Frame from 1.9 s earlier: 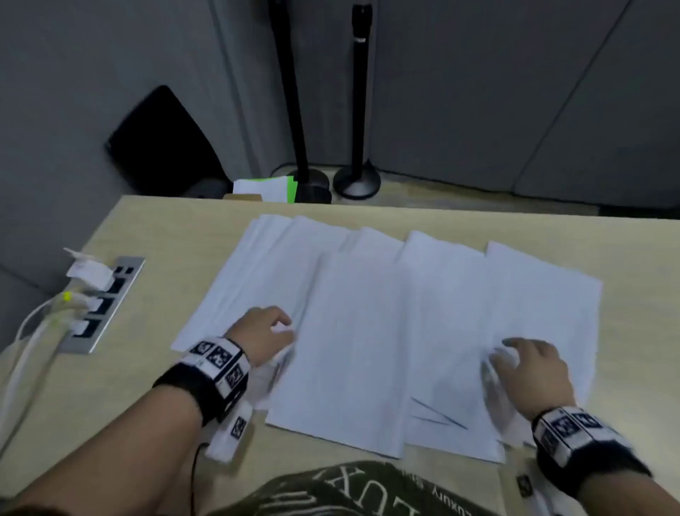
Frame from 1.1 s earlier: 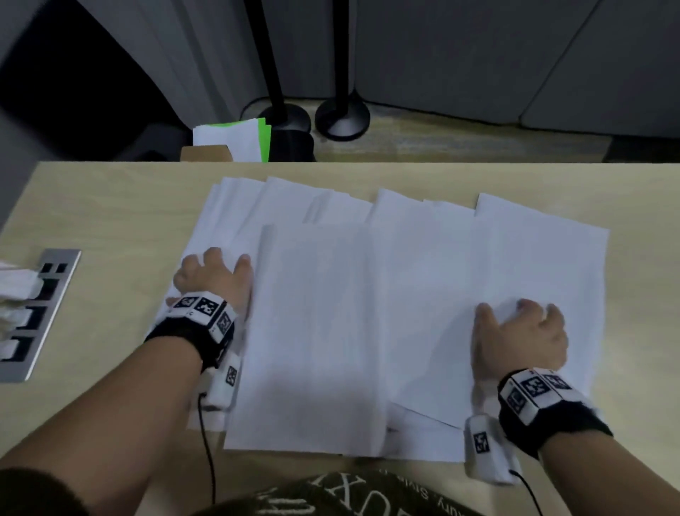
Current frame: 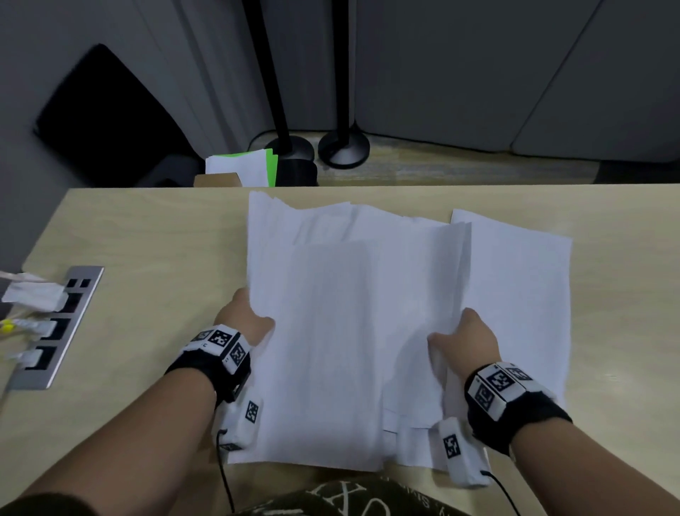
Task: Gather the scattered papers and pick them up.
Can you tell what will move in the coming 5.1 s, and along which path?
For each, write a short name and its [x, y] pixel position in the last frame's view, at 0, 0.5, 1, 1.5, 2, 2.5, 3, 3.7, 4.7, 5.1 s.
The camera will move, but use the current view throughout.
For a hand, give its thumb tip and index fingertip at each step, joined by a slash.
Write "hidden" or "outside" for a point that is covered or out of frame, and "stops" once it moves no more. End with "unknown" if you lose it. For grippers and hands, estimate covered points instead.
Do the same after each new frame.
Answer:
stack of white paper sheets: [372, 332] [363, 321] [358, 317] [349, 308] [370, 342] [371, 340] [366, 340] [364, 339] [369, 341] [372, 343]
left hand: [270, 318]/[249, 298] [242, 325]/[229, 313] [259, 339]/[248, 323] [261, 328]/[245, 322] [288, 323]/[254, 314] [273, 340]/[261, 318] [298, 343]/[285, 325] [297, 334]/[288, 321] [330, 336]/[310, 314] [323, 347]/[313, 335]
right hand: [436, 335]/[451, 329] [512, 284]/[510, 273] [465, 261]/[469, 251] [428, 271]/[430, 255] [453, 325]/[489, 317] [497, 336]/[554, 348] [469, 336]/[470, 330] [461, 326]/[458, 332] [410, 327]/[436, 318] [430, 331]/[433, 329]

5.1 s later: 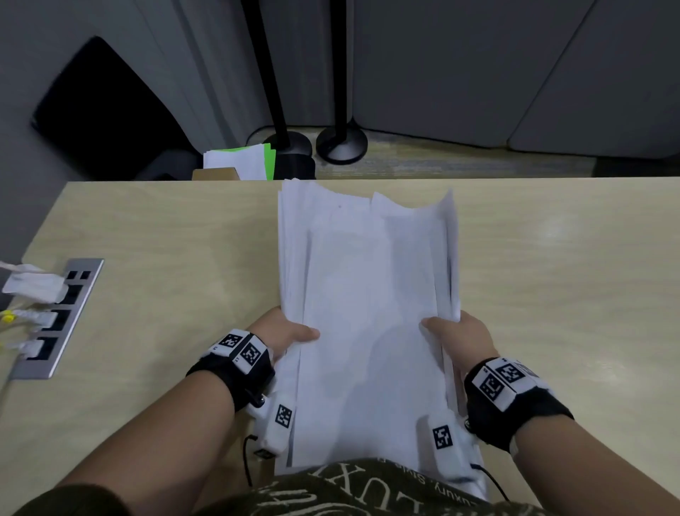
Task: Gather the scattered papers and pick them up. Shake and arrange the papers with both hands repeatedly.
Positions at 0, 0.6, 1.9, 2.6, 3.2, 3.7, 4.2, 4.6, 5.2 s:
stack of white paper sheets: [370, 332] [369, 317] [366, 271] [357, 252] [346, 256] [339, 258] [339, 260] [349, 255] [352, 238]
left hand: [322, 336]/[311, 325] [316, 342]/[312, 316] [317, 273]/[306, 241] [277, 257]/[275, 224] [288, 250]/[284, 224] [267, 275]/[272, 224] [292, 277]/[294, 237] [269, 250]/[263, 204] [306, 233]/[295, 225]
right hand: [426, 320]/[429, 318] [414, 329]/[415, 314] [427, 286]/[427, 242] [450, 259]/[444, 230] [440, 233]/[421, 255] [485, 222]/[427, 249] [380, 274]/[402, 221] [422, 247]/[440, 203] [415, 230]/[418, 221]

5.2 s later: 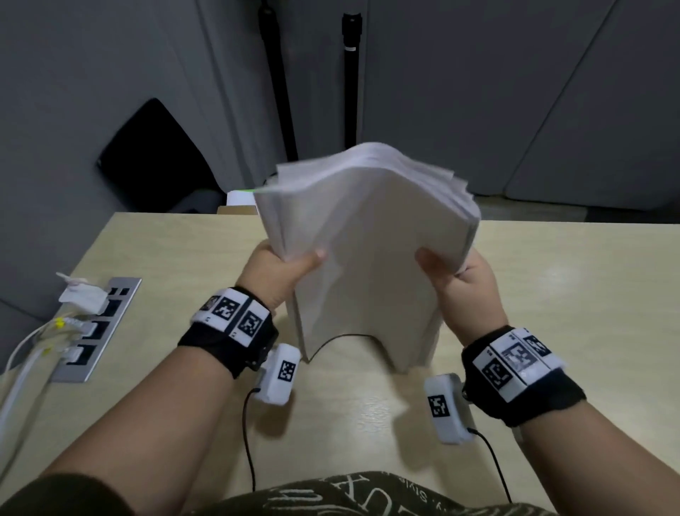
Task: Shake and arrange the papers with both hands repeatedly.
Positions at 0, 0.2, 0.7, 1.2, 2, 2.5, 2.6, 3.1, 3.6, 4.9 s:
stack of white paper sheets: [365, 257] [369, 266] [369, 266] [358, 250] [324, 343] [354, 329] [354, 336] [351, 359] [365, 278] [370, 255]
left hand: [329, 253]/[321, 246] [314, 263]/[310, 240] [337, 286]/[327, 262] [293, 236]/[289, 233] [277, 328]/[267, 333] [295, 324]/[292, 328] [296, 321]/[294, 326] [315, 337]/[313, 319] [314, 277]/[318, 262] [312, 185]/[305, 185]
right hand: [416, 253]/[418, 246] [433, 257]/[448, 228] [410, 270]/[419, 249] [431, 270]/[419, 262] [457, 255]/[440, 257] [430, 269]/[423, 288] [424, 293]/[419, 310] [398, 330]/[396, 316] [420, 276]/[420, 265] [436, 235]/[484, 187]

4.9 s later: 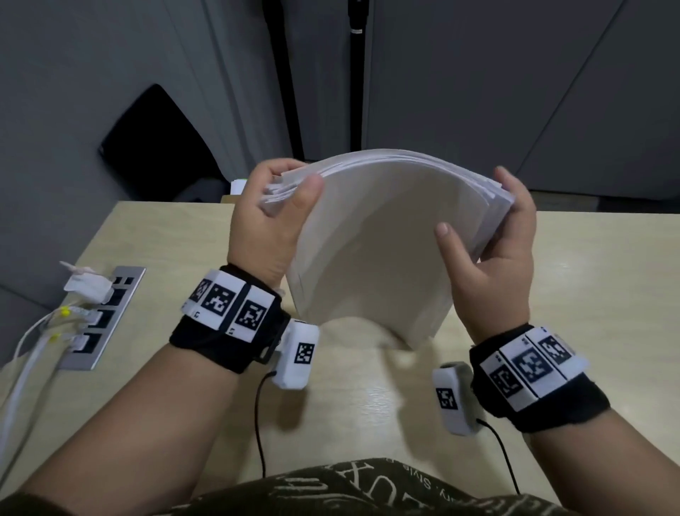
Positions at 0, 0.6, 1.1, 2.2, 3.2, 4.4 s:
stack of white paper sheets: [377, 245] [383, 246] [388, 258] [376, 240] [338, 277] [369, 271]
left hand: [316, 171]/[310, 171] [330, 205]/[300, 151] [323, 227]/[304, 188] [320, 226]/[317, 228] [309, 243]/[343, 237] [304, 270]/[293, 255]
right hand: [446, 223]/[498, 173] [450, 228]/[496, 193] [459, 227]/[488, 202] [438, 235]/[436, 242] [426, 247]/[467, 186] [446, 289]/[449, 269]

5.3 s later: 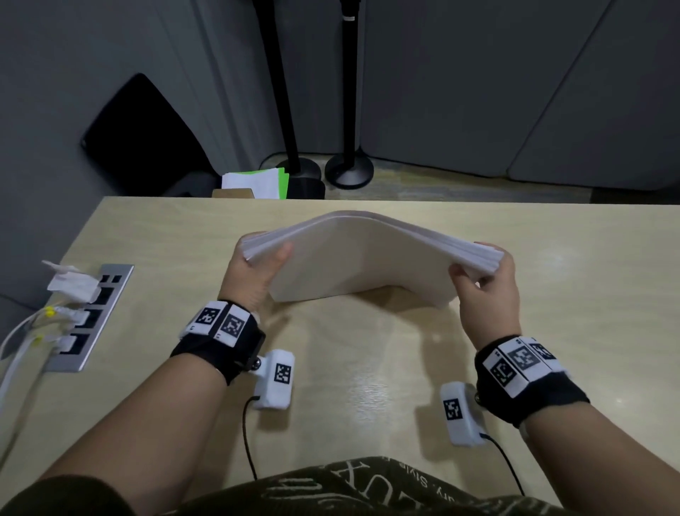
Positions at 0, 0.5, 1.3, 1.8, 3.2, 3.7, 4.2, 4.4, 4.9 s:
stack of white paper sheets: [367, 257] [365, 254] [371, 240] [364, 258] [370, 248] [356, 259] [379, 251] [382, 239] [385, 242]
left hand: [292, 241]/[276, 232] [265, 218]/[270, 222] [290, 240]/[282, 245] [295, 267]/[285, 261] [288, 248]/[287, 244] [281, 226]/[304, 223] [320, 208]/[317, 194] [327, 201]/[311, 197] [328, 168]/[325, 173]
right hand: [460, 266]/[476, 246] [455, 265]/[466, 250] [446, 257]/[450, 251] [427, 286]/[428, 273] [446, 264]/[439, 257] [444, 259]/[501, 225] [439, 246]/[425, 243] [438, 231]/[429, 244] [465, 221]/[512, 163]

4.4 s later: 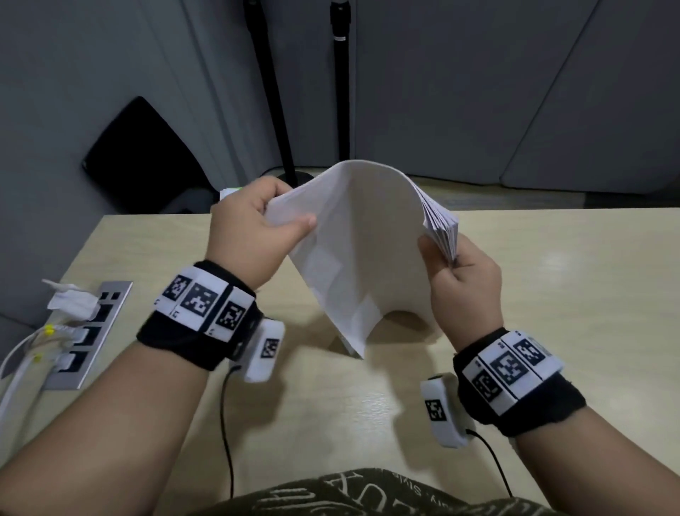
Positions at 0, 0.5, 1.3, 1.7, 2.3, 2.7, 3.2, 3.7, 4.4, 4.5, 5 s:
stack of white paper sheets: [370, 250] [371, 253] [363, 247] [373, 245] [370, 254] [369, 253] [370, 254] [347, 307] [367, 244] [367, 239] [366, 251]
left hand: [315, 215]/[299, 212] [314, 184]/[311, 189] [317, 223]/[314, 232] [322, 221]/[323, 232] [331, 245]/[321, 222] [329, 241]/[324, 235] [316, 249]/[313, 256] [328, 266]/[363, 262] [280, 232]/[269, 217] [282, 224]/[274, 210] [281, 259]/[270, 247]
right hand: [424, 241]/[415, 253] [447, 230]/[487, 175] [415, 240]/[404, 224] [431, 234]/[430, 222] [413, 251]/[421, 234] [410, 256]/[416, 239] [414, 253]/[423, 235] [407, 264]/[382, 235] [452, 245]/[447, 259] [452, 248]/[448, 256] [442, 268]/[445, 271]

